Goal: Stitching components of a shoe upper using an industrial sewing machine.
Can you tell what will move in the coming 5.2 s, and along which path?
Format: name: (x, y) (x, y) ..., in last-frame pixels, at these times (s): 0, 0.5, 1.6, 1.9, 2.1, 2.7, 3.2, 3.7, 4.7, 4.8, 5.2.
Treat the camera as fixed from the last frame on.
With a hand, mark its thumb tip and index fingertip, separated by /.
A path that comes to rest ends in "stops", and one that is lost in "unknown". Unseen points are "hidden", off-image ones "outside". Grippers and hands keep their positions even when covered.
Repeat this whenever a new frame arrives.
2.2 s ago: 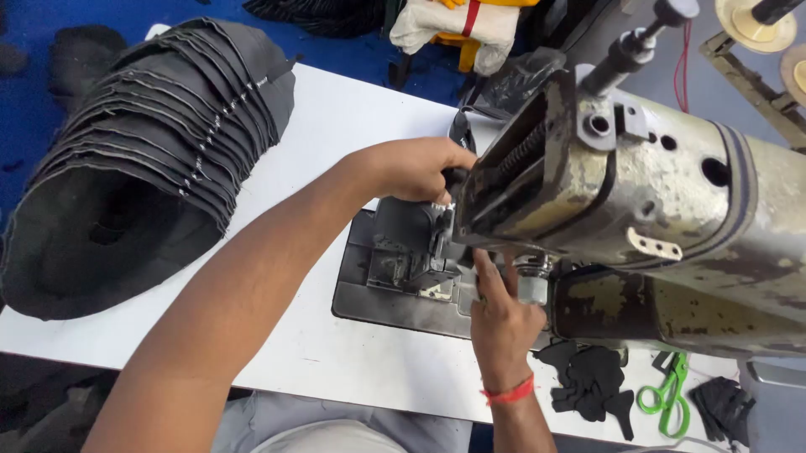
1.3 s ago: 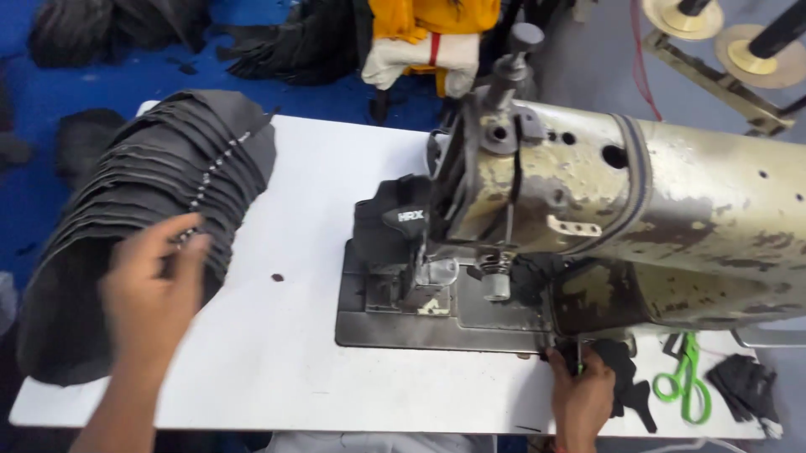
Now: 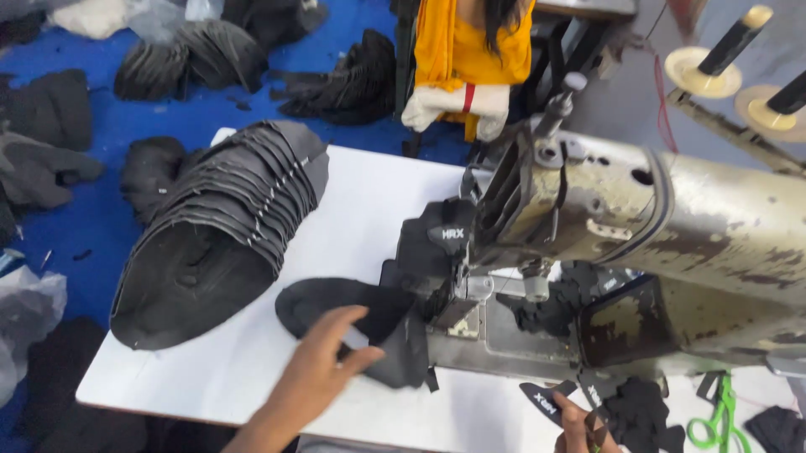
black shoe upper: (359, 327) (360, 354) (492, 381) (484, 386) (482, 387) (474, 390) (469, 386) (470, 382) (457, 351) (453, 342) (452, 314)
black HRX logo patch: (547, 400) (521, 408) (483, 408) (480, 407) (476, 407) (466, 391) (464, 391) (466, 387) (448, 352) (447, 343) (444, 310)
green-handled thread snips: (592, 428) (559, 422) (539, 434) (537, 426) (534, 420) (575, 385) (540, 366) (531, 360) (513, 325) (510, 315) (503, 280)
left hand: (377, 352)/(359, 310) (389, 417)/(368, 394) (473, 373)/(474, 343) (460, 379)/(467, 362) (470, 381)/(463, 368) (465, 362)/(459, 353) (464, 363)/(455, 358) (466, 361)/(464, 352) (448, 323)/(444, 322) (447, 312)/(440, 314) (442, 284)/(441, 288)
right hand: (566, 407)/(564, 396) (530, 409)/(527, 406) (497, 411)/(511, 399) (491, 408)/(517, 408) (488, 407)/(518, 404) (534, 363)/(532, 337) (488, 376)/(497, 340) (481, 374)/(511, 341) (465, 344)/(498, 308) (463, 334)/(497, 298) (455, 304)/(475, 266)

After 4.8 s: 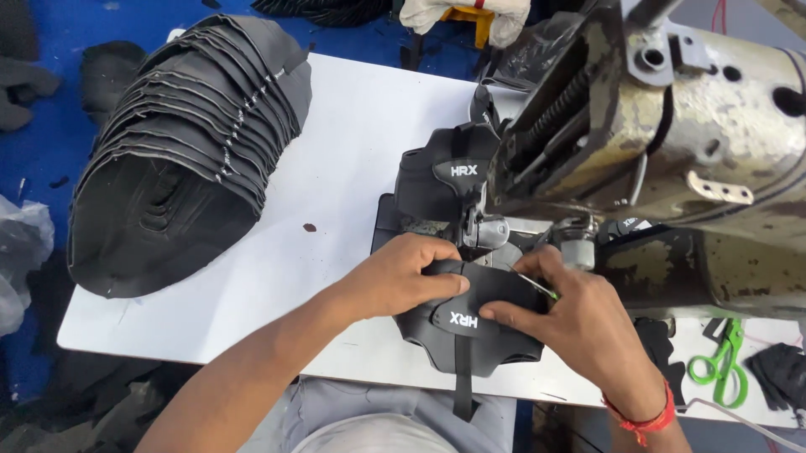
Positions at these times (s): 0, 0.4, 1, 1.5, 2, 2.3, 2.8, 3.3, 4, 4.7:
black shoe upper: (472, 318) (470, 283) (464, 281) (468, 278) (459, 264) (457, 260) (460, 257) (472, 257) (449, 221) (430, 230)
black HRX logo patch: (465, 318) (461, 278) (460, 273) (460, 267) (452, 245) (455, 243) (451, 238) (456, 223) (446, 210) (444, 228)
green-handled thread snips: (539, 288) (531, 245) hidden hidden (521, 253) (526, 256) (527, 254) (530, 260) hidden hidden
left hand: (466, 285)/(457, 285) (459, 250)/(456, 253) (456, 248)/(458, 248) (448, 262)/(450, 239) (445, 235)/(470, 210) (426, 203)/(419, 162) (460, 253)/(441, 193) (460, 243)/(457, 182) (454, 229)/(429, 187) (467, 259)/(427, 205)
right hand: (484, 309)/(524, 267) (474, 274)/(497, 226) (487, 280)/(500, 257) (502, 272)/(516, 270) (518, 265)/(485, 241) (544, 265)/(490, 243) (553, 266)/(495, 242) (501, 248)/(504, 240) (521, 215)/(514, 202) (524, 280)/(525, 279)

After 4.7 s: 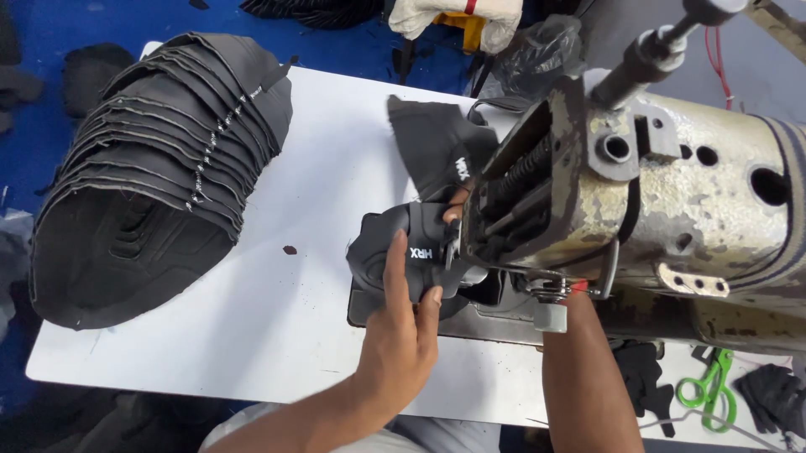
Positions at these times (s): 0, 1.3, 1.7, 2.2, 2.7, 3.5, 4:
black shoe upper: (435, 145) (304, 237) (312, 326) (317, 243) (317, 253) (334, 243) (336, 250)
black shoe upper: (405, 255) (398, 329) stops
black HRX logo patch: (421, 253) (426, 287) (426, 287) hidden hidden hidden hidden
green-handled thread snips: hidden hidden (557, 363) (424, 317) (405, 287) (400, 266) hidden
left hand: (436, 297)/(395, 239) (336, 274)/(325, 245) (345, 274)/(337, 231) (293, 263)/(322, 222) (270, 285)/(300, 248) (298, 294)/(312, 267) (299, 310)/(318, 289)
right hand: (507, 303)/(507, 301) (616, 326)/(566, 317) (554, 367)/(565, 346) (404, 325)/(448, 312) (388, 288)/(429, 296) (387, 271)/(428, 280) (388, 267)/(423, 275)

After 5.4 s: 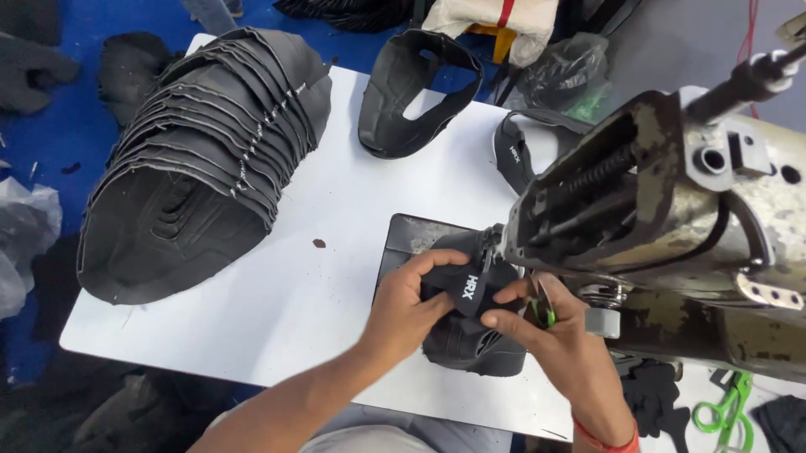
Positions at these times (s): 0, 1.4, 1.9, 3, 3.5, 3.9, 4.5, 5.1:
black shoe upper: (469, 308) (474, 312) (478, 318) (482, 314) (474, 312) (465, 300) (465, 286) (467, 274)
black HRX logo patch: (470, 287) (470, 281) (469, 281) (471, 282) (472, 282) (470, 279) (466, 280) (467, 271)
green-handled thread snips: (542, 302) (540, 287) (563, 287) (557, 332) (543, 289) stops
left hand: (458, 303)/(471, 264) (472, 295)/(465, 263) (475, 288)/(465, 263) (480, 289)/(468, 263) (477, 288)/(463, 262) (434, 270)/(439, 240) (467, 273)/(463, 253) (465, 261)/(449, 242)
right hand: (489, 316)/(503, 306) (491, 293)/(518, 304) (531, 272)/(526, 287) (538, 290)/(533, 276) (495, 284)/(508, 272) (494, 278)/(504, 261) (495, 277)/(507, 262) (497, 267)/(509, 268)

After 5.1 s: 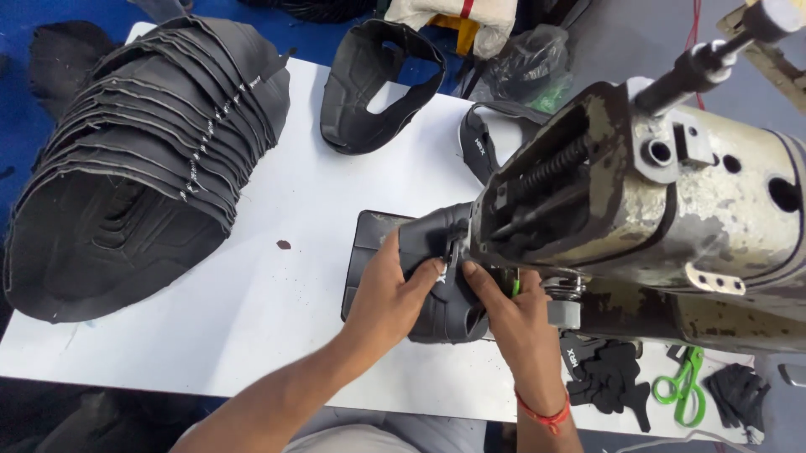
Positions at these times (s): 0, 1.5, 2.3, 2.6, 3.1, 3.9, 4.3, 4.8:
black shoe upper: (441, 277) (440, 265) (433, 232) (432, 227) (426, 228) (413, 264) (429, 272) (427, 272)
black HRX logo patch: (442, 271) (444, 262) (443, 226) (440, 225) (436, 225) (424, 259) (436, 262) (429, 263)
green-handled thread snips: (514, 284) (474, 363) (474, 321) (488, 311) (496, 304) (494, 340) (484, 346) (483, 343)
left hand: (439, 262)/(423, 243) (440, 277)/(439, 233) (443, 255)/(440, 196) (439, 258)/(423, 193) (441, 256)/(423, 201) (433, 414)/(434, 405) (435, 277)/(435, 209) (425, 289)/(442, 233)
right hand: (471, 267)/(483, 267) (441, 339)/(476, 302) (455, 297)/(472, 261) (464, 288)/(476, 253) (472, 284)/(477, 251) (470, 315)/(476, 281) (477, 314)/(471, 282) (488, 314)/(474, 278)

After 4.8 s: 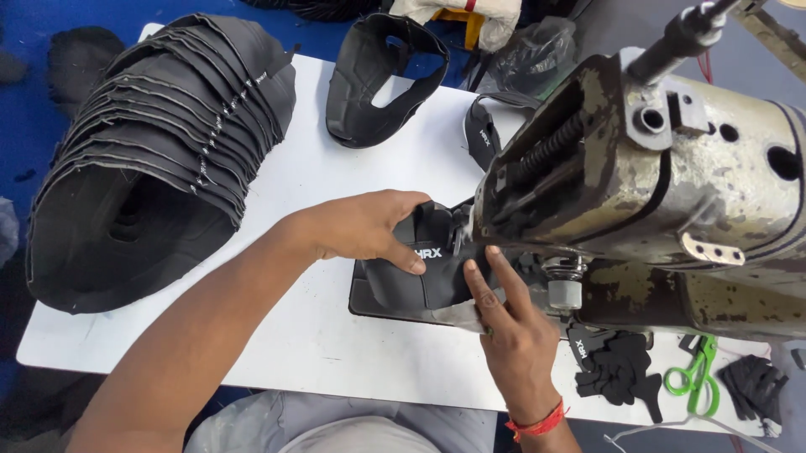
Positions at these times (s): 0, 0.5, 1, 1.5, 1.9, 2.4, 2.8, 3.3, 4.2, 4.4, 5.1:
black shoe upper: (426, 262) (428, 262) (441, 251) (425, 234) (429, 220) (433, 206) (439, 216) stops
black shoe upper: (123, 237) (123, 237) (123, 237) (123, 237) (123, 237) (123, 237) (123, 237) (95, 225) (245, 354) (281, 315) (284, 339)
black HRX logo patch: (428, 253) (429, 254) (432, 243) (443, 219) (452, 199) (448, 190) (460, 206) stops
black HRX logo patch: (581, 347) (581, 347) (581, 347) (581, 347) (581, 347) (581, 347) (581, 347) (570, 340) (532, 358) (532, 351) (505, 365)
green-handled thread snips: (479, 327) (486, 291) (497, 273) (492, 294) (498, 280) (502, 369) (542, 353) (625, 347) (572, 372) (575, 370) (537, 362)
left hand: (419, 273)/(437, 219) (430, 274)/(432, 217) (438, 257)/(429, 200) (438, 225)/(462, 191) (446, 212)/(476, 171) (466, 151)/(454, 157) (285, 195)/(280, 169) (62, 262)/(14, 263) (180, 314)/(154, 282) (321, 358)/(298, 301) (328, 407)/(318, 381)
right hand: (484, 300)/(468, 263) (490, 265)/(472, 239) (505, 262)/(493, 237) (506, 275)/(495, 247) (508, 263)/(500, 242) (484, 362)/(486, 346) (530, 340)/(534, 329) (598, 345)/(627, 334) (541, 358)/(552, 343) (542, 352)/(548, 354) (516, 369)/(533, 343)

